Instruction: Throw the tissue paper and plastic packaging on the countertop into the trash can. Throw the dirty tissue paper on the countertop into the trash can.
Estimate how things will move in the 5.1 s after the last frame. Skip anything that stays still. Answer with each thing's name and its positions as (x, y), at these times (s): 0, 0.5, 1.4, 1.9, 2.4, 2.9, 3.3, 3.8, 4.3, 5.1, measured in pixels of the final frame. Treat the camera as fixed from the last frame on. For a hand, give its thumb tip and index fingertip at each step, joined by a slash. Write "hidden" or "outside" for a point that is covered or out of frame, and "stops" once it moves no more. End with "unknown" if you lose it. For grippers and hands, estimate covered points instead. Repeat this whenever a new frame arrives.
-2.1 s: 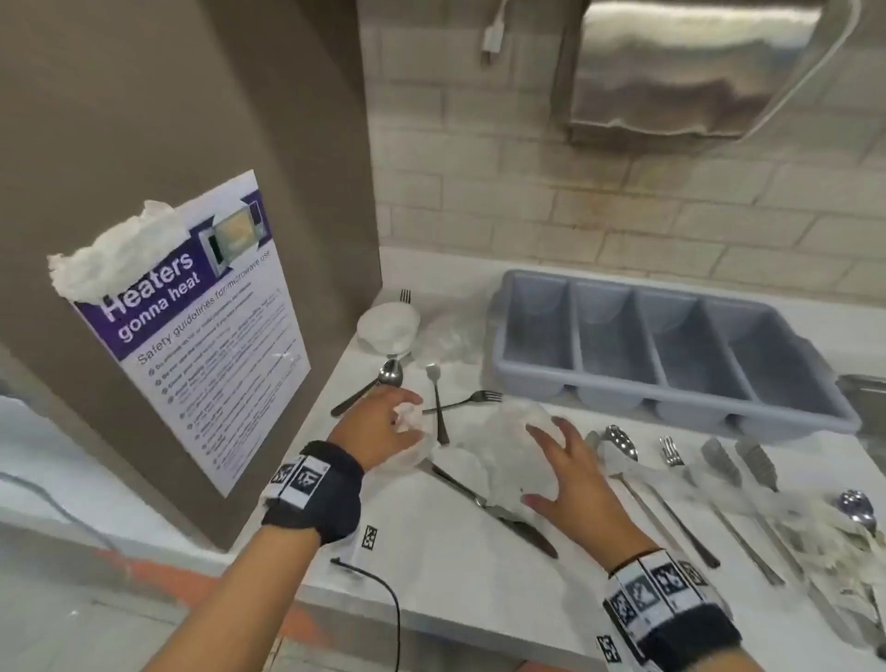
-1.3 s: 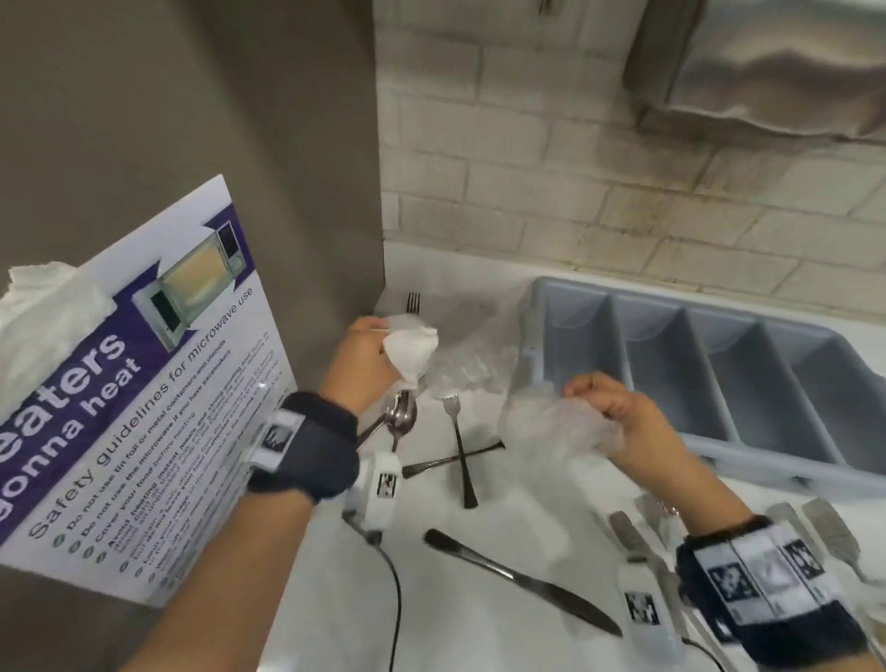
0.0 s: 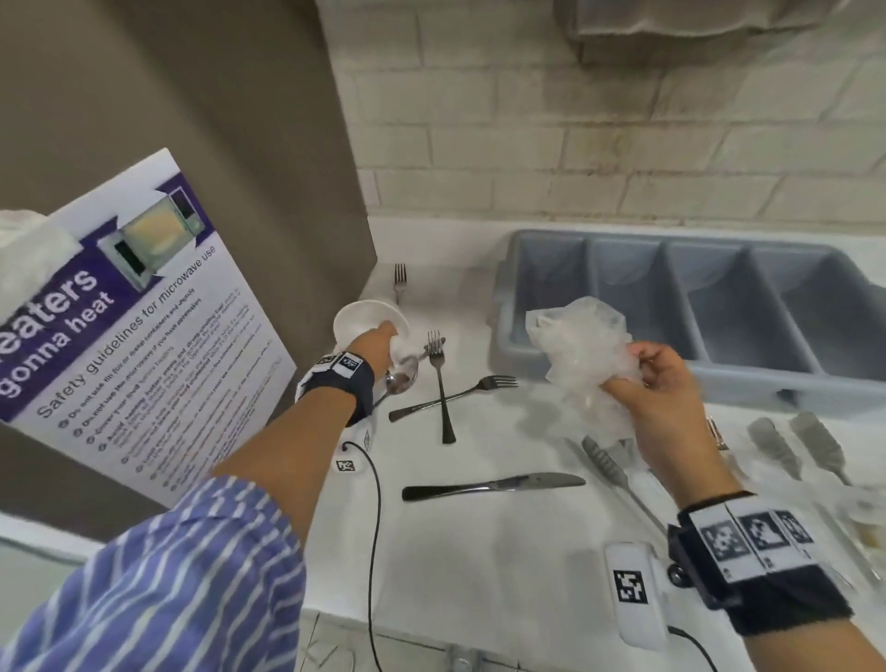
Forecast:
small crumpled white tissue: (401, 346) (411, 304) outside hidden hidden hidden hidden hidden hidden hidden
crumpled clear plastic bag: (581, 353) (564, 343) outside outside hidden hidden hidden hidden outside outside
small white bowl: (368, 323) (386, 271) outside outside hidden hidden hidden hidden hidden hidden
stained dirty tissue: (869, 524) (869, 524) (869, 524) (869, 524) (869, 524) (869, 524) (869, 524) (869, 524) (873, 542) outside
thin translucent strip: (731, 473) (731, 473) (731, 473) (731, 473) (731, 473) (731, 473) (731, 473) (690, 455) (611, 416) outside
left hand: (399, 351)/(395, 346) (393, 315)/(391, 305) outside outside unknown
right hand: (597, 379)/(619, 351) (570, 356)/(569, 344) outside outside unknown

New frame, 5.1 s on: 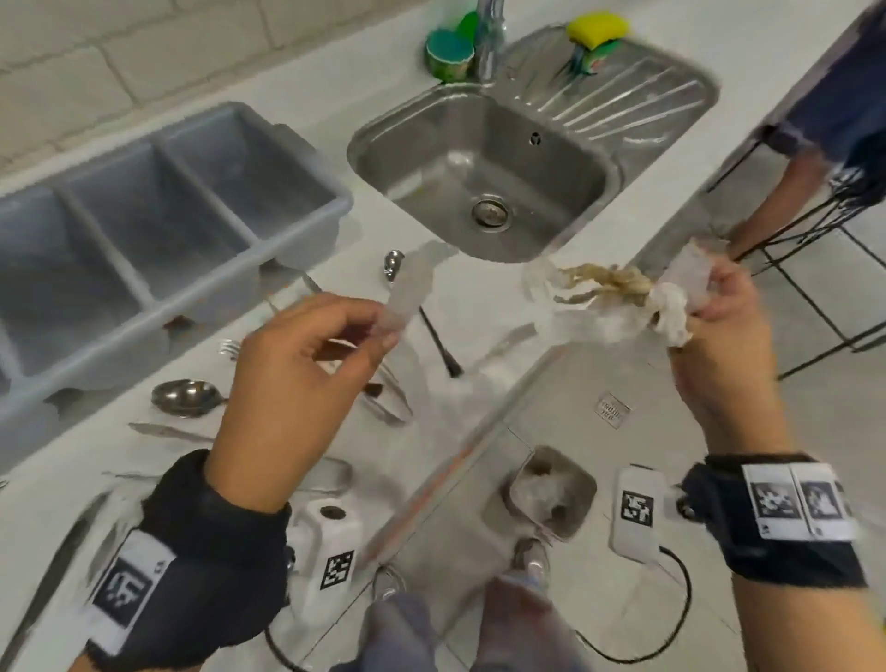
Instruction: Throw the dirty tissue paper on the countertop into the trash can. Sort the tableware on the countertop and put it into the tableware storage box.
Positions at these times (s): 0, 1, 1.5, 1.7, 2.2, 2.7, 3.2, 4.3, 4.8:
metal tongs: (228, 457) (228, 457) (228, 457) (228, 457) (228, 457) (190, 470) outside outside outside
metal tongs: (377, 381) (377, 381) (377, 381) (377, 381) (377, 381) (377, 381) (377, 381) (347, 353) (333, 340)
steel table knife: (53, 575) (53, 575) (53, 575) (53, 575) (53, 575) (70, 590) (65, 589) (71, 260) (106, 302)

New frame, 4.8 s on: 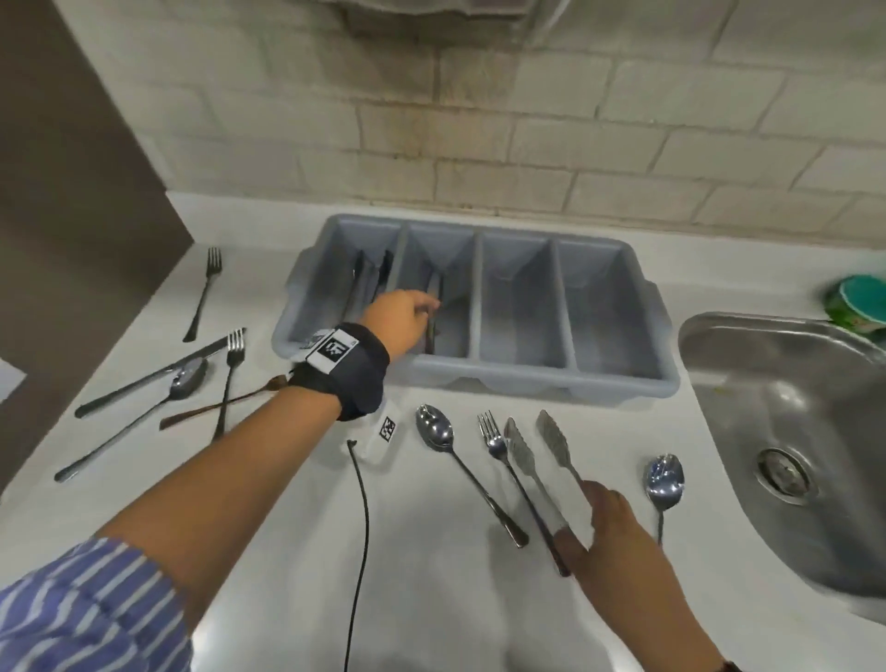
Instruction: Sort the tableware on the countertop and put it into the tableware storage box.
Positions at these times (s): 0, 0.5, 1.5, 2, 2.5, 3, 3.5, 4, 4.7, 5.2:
metal tongs: (561, 485) (352, 260) (364, 295) stops
steel fork: (228, 400) (257, 395) (280, 400) (372, 333) (430, 313) (571, 269) (591, 328) (582, 328) stops
steel fork: (523, 492) (523, 492) (523, 492) (523, 492) (523, 492) (523, 492) (523, 492) (475, 508) (401, 482) (465, 423)
steel spoon: (471, 475) (471, 475) (462, 455) (554, 337) (504, 302) stops
steel spoon: (662, 506) (662, 506) (662, 506) (662, 506) (662, 506) (662, 506) (662, 544) (597, 389) (505, 306) (506, 306)
left hand: (419, 312)/(435, 306) (198, 401)/(222, 385) (240, 400)/(247, 402) (356, 331)/(377, 315) (427, 344)/(437, 297) (597, 304)/(592, 287) (609, 347)/(619, 341) (506, 527)/(486, 530) (408, 503)/(414, 492) unknown
right hand: (554, 529)/(567, 491) (330, 262)/(344, 275) (451, 462)/(455, 462) (549, 344)/(539, 343) (497, 321)/(494, 319) (701, 455)/(683, 434) (660, 547)/(675, 553) (617, 415)/(606, 399) (514, 327)/(505, 311) unknown

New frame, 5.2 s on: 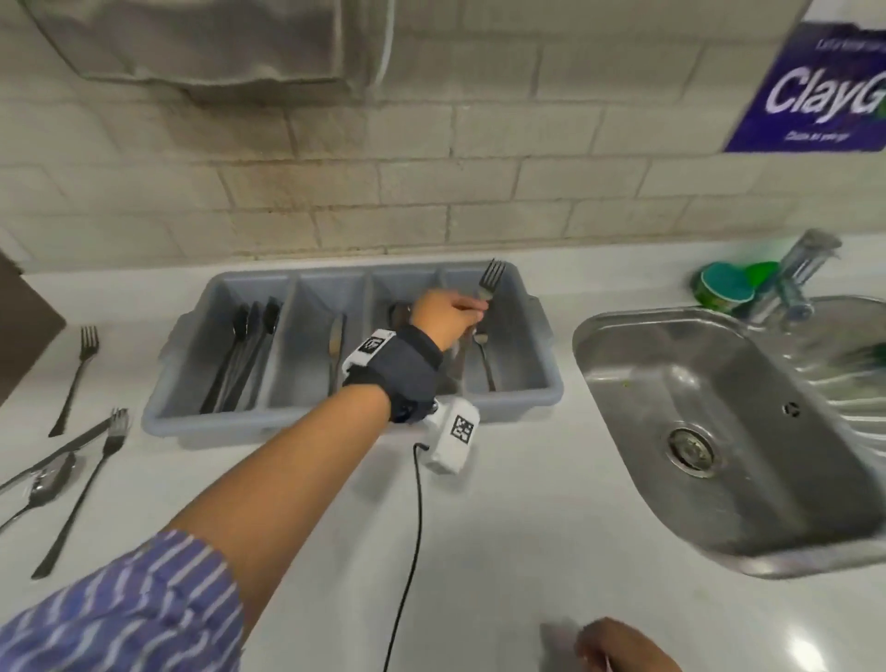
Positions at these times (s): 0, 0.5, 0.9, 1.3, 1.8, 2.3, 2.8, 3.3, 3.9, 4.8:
steel table knife: (53, 456) (53, 456) (53, 456) (24, 451) outside outside (90, 337) (331, 339) (340, 346) (340, 346)
steel fork: (371, 465) (427, 394) (467, 344) stops
steel fork: (83, 492) (83, 492) (83, 492) (83, 492) (83, 492) (77, 483) (188, 504) (436, 424) (481, 337) hidden

